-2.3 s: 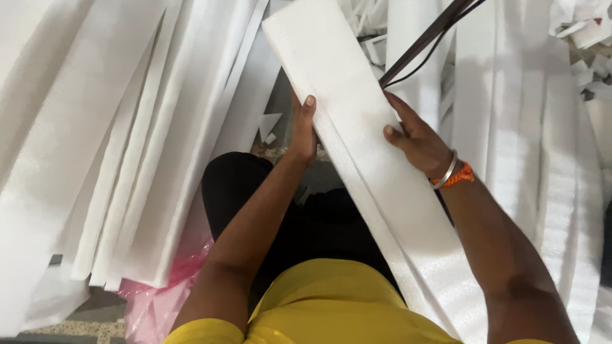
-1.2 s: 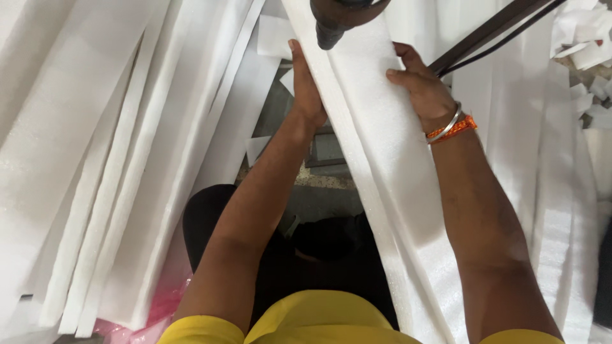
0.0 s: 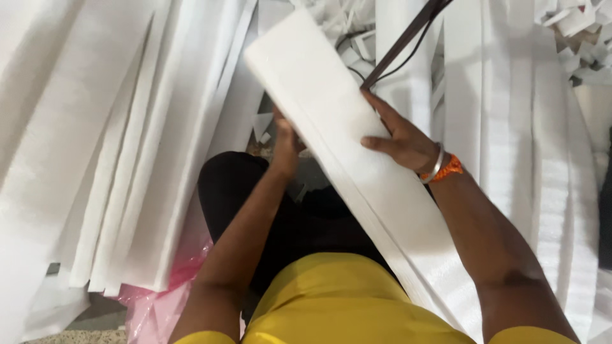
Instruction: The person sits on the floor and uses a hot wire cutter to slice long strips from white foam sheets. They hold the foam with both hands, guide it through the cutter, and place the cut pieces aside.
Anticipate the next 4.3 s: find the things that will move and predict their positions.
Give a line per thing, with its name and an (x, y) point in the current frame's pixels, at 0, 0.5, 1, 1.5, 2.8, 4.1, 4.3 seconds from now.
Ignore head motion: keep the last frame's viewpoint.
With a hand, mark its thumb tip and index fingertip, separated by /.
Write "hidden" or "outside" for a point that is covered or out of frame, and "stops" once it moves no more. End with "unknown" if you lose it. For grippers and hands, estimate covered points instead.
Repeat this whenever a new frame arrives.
long white foam strips held together: (368, 172) (360, 158) (351, 126) (355, 109) (345, 123) (343, 122) (352, 105)
left hand: (283, 117)/(285, 94) (278, 74)/(248, 55) (299, 98)/(281, 77) (281, 54)/(303, 45) (284, 76)/(278, 66) (282, 85)/(291, 60) (277, 45)/(295, 27)
right hand: (358, 140)/(362, 90) (369, 150)/(375, 97) (373, 116)/(371, 80) (364, 79)/(364, 50) (348, 112)/(359, 68) (357, 103)/(357, 75) (355, 74)/(358, 43)

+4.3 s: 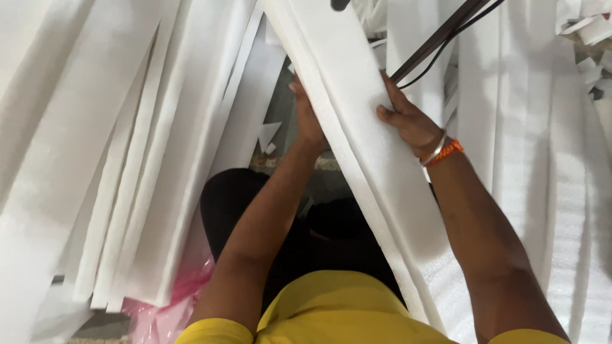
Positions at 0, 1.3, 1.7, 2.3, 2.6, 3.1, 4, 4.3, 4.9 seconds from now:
long white foam strips held together: (368, 139) (347, 166) (354, 169) (352, 167) (358, 164) (368, 147) (366, 144) (349, 156) (350, 159)
left hand: (292, 83)/(310, 59) (298, 143)/(287, 132) (333, 191)/(297, 144) (294, 124)/(266, 98) (317, 147)/(286, 112) (305, 101)/(295, 79) (310, 107)/(298, 90) (310, 146)/(299, 131) (269, 94)/(259, 89)
right hand: (372, 109)/(375, 74) (350, 173)/(364, 124) (357, 148)/(358, 110) (375, 156)/(376, 118) (367, 127)/(366, 95) (374, 98)/(373, 77) (352, 120)/(374, 52) (344, 156)/(357, 99) (369, 159)/(366, 121)

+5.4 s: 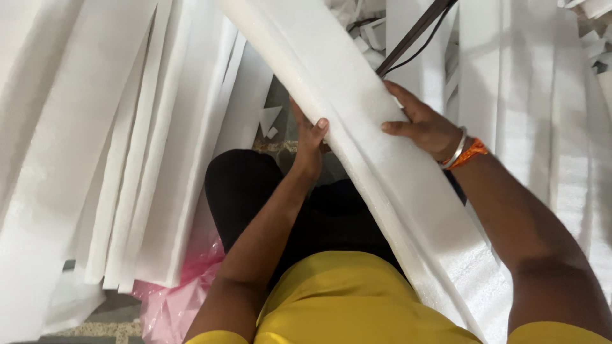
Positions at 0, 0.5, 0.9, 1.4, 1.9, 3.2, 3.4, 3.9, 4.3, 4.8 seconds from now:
long white foam strips held together: (363, 139) (361, 130) (373, 115) (370, 103) (352, 130) (359, 132) (361, 126) (382, 103) (375, 110) (347, 132)
left hand: (325, 117)/(292, 91) (298, 96)/(324, 85) (288, 51)/(321, 40) (277, 12)/outside (296, 105)/(297, 87) (308, 92)/(288, 64) (291, 74)/(303, 53) (286, 9)/outside (296, 20)/(294, 2) (297, 121)/(292, 103)
right hand: (378, 129)/(379, 85) (374, 105)/(372, 75) (373, 68)/(372, 38) (356, 45)/outside (352, 145)/(367, 80) (377, 117)/(372, 86) (375, 103)/(373, 76) (372, 23)/outside (362, 49)/outside (347, 147)/(358, 91)

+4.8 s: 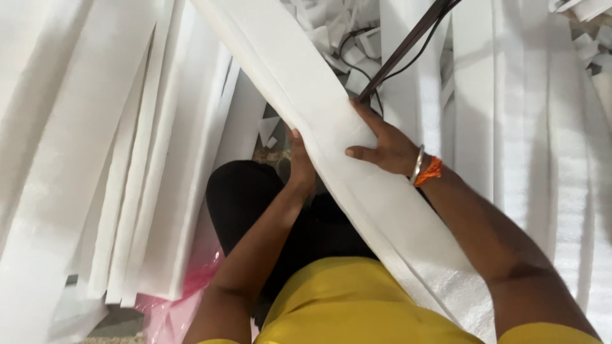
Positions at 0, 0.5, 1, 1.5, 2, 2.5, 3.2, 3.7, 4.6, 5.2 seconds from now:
long white foam strips held together: (344, 139) (339, 155) (334, 143) (345, 143) (354, 138) (362, 110) (360, 110) (372, 154) (368, 122) (357, 94)
left hand: (295, 130)/(290, 112) (291, 141)/(270, 108) (265, 98)/(250, 80) (301, 145)/(303, 106) (293, 117)/(320, 95) (269, 47)/(303, 30) (284, 72)/(314, 61) (319, 121)/(310, 104) (326, 102)/(294, 70) (289, 42)/(290, 23)
right hand: (345, 153)/(354, 98) (366, 184)/(377, 124) (379, 185)/(385, 121) (368, 128)/(362, 92) (370, 121)/(364, 92) (353, 59)/(350, 35) (346, 99)/(360, 23) (373, 157)/(386, 95) (396, 133)/(399, 98) (362, 54)/(357, 37)

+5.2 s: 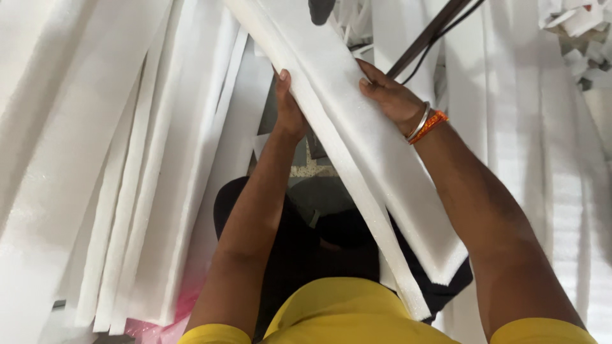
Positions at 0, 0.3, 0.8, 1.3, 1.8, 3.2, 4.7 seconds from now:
long white foam strips held together: (354, 119) (358, 100) (351, 114) (350, 154) (338, 132) (353, 84) (323, 114)
left hand: (287, 72)/(289, 51) (274, 42)/(284, 18) (279, 73)/(274, 60) (299, 134)/(291, 112) (320, 156)/(305, 121) (285, 47)/(314, 40) (293, 105)/(296, 90)
right hand: (358, 82)/(355, 64) (360, 51)/(354, 29) (345, 96)/(357, 40) (354, 163)/(366, 108) (342, 113)/(345, 73) (365, 76)/(365, 20) (347, 111)/(345, 79)

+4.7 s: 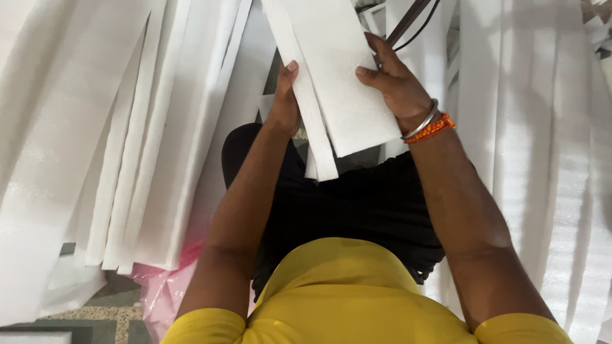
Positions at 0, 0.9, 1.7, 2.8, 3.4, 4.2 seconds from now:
long white foam strips held together: (330, 76) (309, 90) (287, 121) (322, 135) (320, 125) (307, 113)
left hand: (298, 64)/(302, 49) (291, 123)/(316, 104) (254, 108)/(281, 99) (261, 79)/(254, 78) (275, 129)/(298, 112) (325, 183)/(331, 155)
right hand: (357, 74)/(357, 36) (339, 141)/(345, 86) (346, 271)/(322, 215) (481, 261)/(487, 229) (373, 154)/(383, 124) (333, 129)/(331, 101)

